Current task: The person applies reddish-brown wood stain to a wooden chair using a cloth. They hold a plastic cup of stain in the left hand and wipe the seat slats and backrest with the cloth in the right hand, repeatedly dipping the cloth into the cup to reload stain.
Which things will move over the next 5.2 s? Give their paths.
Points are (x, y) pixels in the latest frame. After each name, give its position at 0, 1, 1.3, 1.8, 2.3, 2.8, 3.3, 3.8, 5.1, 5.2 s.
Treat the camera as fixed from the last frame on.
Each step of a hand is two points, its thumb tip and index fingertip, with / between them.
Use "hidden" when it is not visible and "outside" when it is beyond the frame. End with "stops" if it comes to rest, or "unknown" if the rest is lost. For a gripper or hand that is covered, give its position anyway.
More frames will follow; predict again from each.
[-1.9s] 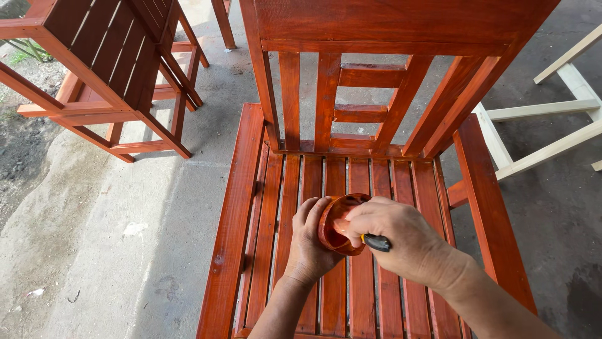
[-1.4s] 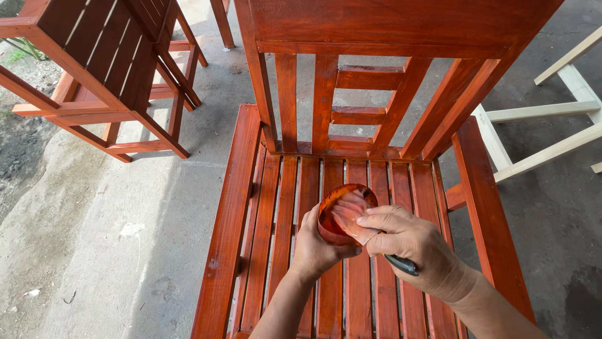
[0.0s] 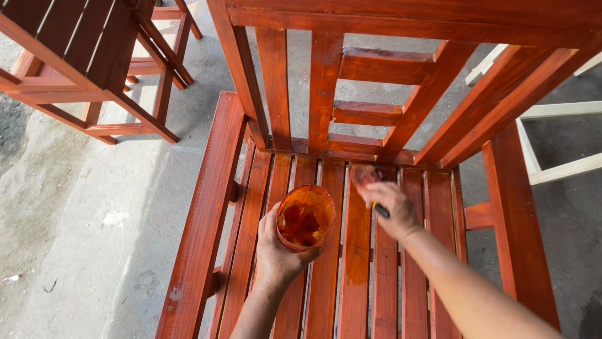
plastic cup of reddish-brown stain: (305, 218) (343, 227) (347, 228) (338, 226) (322, 211) (323, 207) (365, 217) (387, 236) (344, 204) (350, 204)
paintbrush with black and yellow handle: (372, 192) outside outside (408, 329) (410, 216) (409, 170) (403, 288) outside (435, 175) (431, 185)
left hand: (321, 249)/(278, 203) (357, 265)/(315, 206) (364, 270)/(320, 207) (355, 264)/(315, 207) (341, 242)/(303, 198) (342, 237)/(303, 193) (381, 256)/(338, 197) (399, 280)/(361, 211) (363, 235)/(324, 187) (370, 236)/(330, 188)
right hand: (369, 199)/(365, 204) outside outside (408, 330)/(416, 333) (413, 214)/(412, 214) (404, 178)/(409, 181) (397, 299)/(402, 308) outside (431, 181)/(434, 185) (429, 192)/(432, 198)

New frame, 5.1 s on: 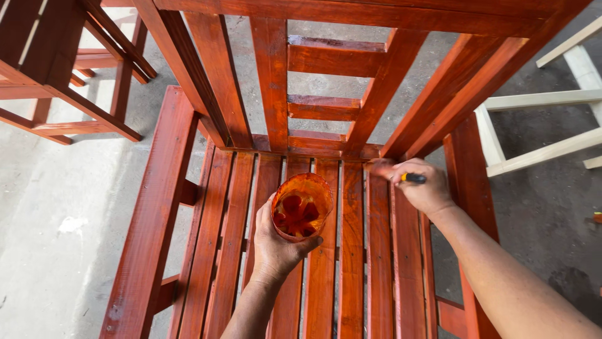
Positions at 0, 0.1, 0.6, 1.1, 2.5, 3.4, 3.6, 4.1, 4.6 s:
plastic cup of reddish-brown stain: (302, 207) (308, 207) (351, 218) (352, 232) (304, 207) (334, 253) (318, 244) (304, 220) (294, 210)
paintbrush with black and yellow handle: (395, 174) (391, 185) (389, 316) outside (414, 199) outside outside (426, 219) (408, 177)
left hand: (322, 239)/(281, 190) (328, 240)/(288, 191) (366, 258)/(326, 195) (368, 275)/(331, 207) (321, 243)/(277, 188) (349, 301)/(312, 223) (337, 291)/(300, 216) (325, 258)/(283, 198) (315, 244)/(274, 193)
right hand: (392, 180)/(394, 184) (390, 192)/(393, 197) (391, 334)/outside outside (414, 205)/(411, 211) outside outside (423, 209)/(419, 210) (405, 181)/(399, 181)

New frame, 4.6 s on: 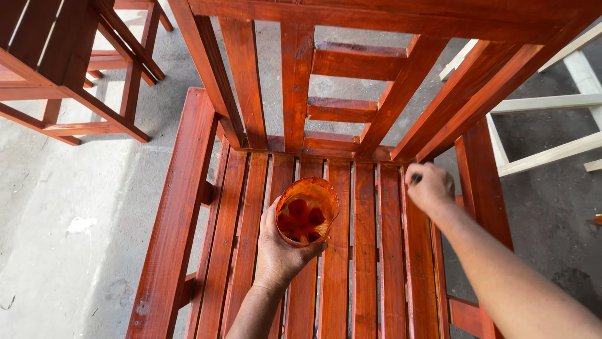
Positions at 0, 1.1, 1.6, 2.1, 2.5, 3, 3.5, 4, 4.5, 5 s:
plastic cup of reddish-brown stain: (307, 212) (304, 227) (284, 220) (279, 202) (286, 202) (284, 218) (293, 226) (259, 254) (274, 299) (303, 332)
paintbrush with black and yellow handle: (414, 181) outside (351, 317) (350, 162) (350, 180) (352, 216) (348, 338) outside outside outside
left hand: (328, 244)/(287, 195) (324, 269)/(285, 206) (305, 258)/(264, 199) (300, 239)/(256, 188) (308, 238)/(267, 185) (305, 256)/(262, 200) (314, 266)/(270, 206) (279, 299)/(233, 231) outside/(246, 278) outside/(275, 303)
right hand: (411, 185)/(405, 185) outside (341, 317)/(351, 323) (343, 162)/(348, 168) (349, 186)/(349, 188) (346, 226)/(348, 220) outside outside outside outside

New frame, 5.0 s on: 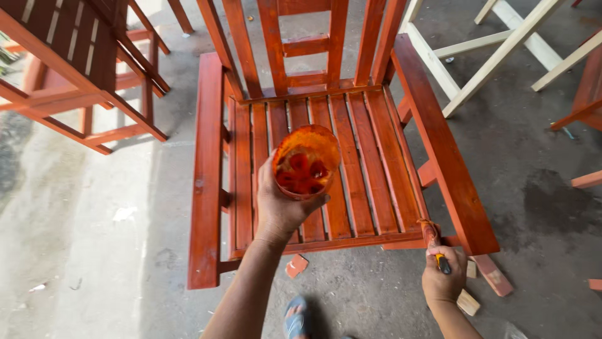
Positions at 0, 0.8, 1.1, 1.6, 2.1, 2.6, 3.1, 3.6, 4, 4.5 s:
plastic cup of reddish-brown stain: (305, 162) (257, 188) (256, 194) (281, 197) (272, 196) (230, 202) (224, 201) (243, 190) (258, 187) (247, 179)
paintbrush with black and yellow handle: (435, 248) (289, 271) (263, 274) (381, 259) (398, 258) (287, 265) (275, 218) (311, 224) (373, 219) (413, 217)
left hand: (327, 198)/(284, 151) (273, 227)/(237, 172) (271, 232)/(235, 179) (299, 235)/(264, 181) (295, 234)/(254, 183) (255, 233)/(217, 194) (255, 234)/(213, 195) (270, 224)/(229, 181) (284, 220)/(241, 179) (275, 214)/(233, 173)
right hand: (426, 247)/(434, 247) (277, 277)/(283, 279) (256, 274)/(260, 275) (378, 261)/(384, 260) (388, 256)/(394, 258) (288, 268)/(289, 268) (258, 236)/(259, 221) (314, 229)/(312, 222) (374, 224)/(371, 215) (410, 214)/(409, 217)

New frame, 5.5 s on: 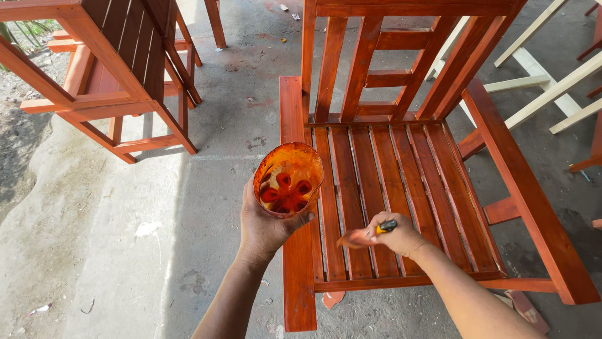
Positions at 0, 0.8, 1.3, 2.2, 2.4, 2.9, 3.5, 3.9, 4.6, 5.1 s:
plastic cup of reddish-brown stain: (288, 180) (281, 129) (281, 105) (289, 96) (295, 96) (285, 93) (267, 95) (254, 87) (242, 98) (274, 115)
paintbrush with black and yellow handle: (368, 234) (333, 188) (331, 142) (370, 143) (371, 149) (383, 139) (357, 134) (287, 79) (306, 131) (314, 247)
left hand: (316, 214)/(277, 172) (308, 154)/(269, 122) (307, 127)/(268, 101) (316, 117)/(279, 96) (322, 115)/(285, 95) (314, 111)/(276, 93) (299, 114)/(257, 98) (287, 108)/(240, 86) (279, 127)/(220, 93) (308, 162)/(248, 98)
right hand: (370, 240)/(372, 237) (334, 188)/(335, 186) (334, 146)/(333, 148) (372, 152)/(374, 150) (372, 158)/(372, 155) (383, 145)/(382, 144) (354, 140)/(357, 138) (290, 91)/(291, 88) (308, 141)/(308, 138) (321, 265)/(322, 265)

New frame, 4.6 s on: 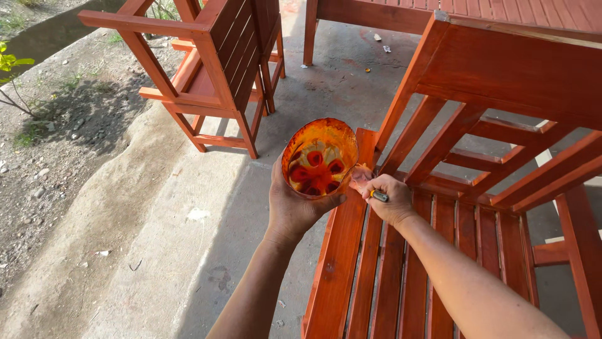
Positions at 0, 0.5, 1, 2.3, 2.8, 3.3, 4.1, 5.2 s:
plastic cup of reddish-brown stain: (319, 158) (346, 200) (309, 198) (324, 105) (341, 76) (351, 43) outside outside
paintbrush with black and yellow handle: (368, 186) (340, 309) outside (359, 230) (366, 159) (402, 65) outside outside
left hand: (345, 195)/(301, 148) (364, 255)/(326, 175) (337, 256)/(296, 179) (321, 150)/(310, 81) (339, 113)/(330, 56) (345, 77)/(341, 26) outside outside
right hand: (366, 196)/(367, 194) (342, 329)/(342, 332) outside (357, 230)/(356, 221) (359, 159)/(363, 155) (390, 67)/(394, 62) outside outside

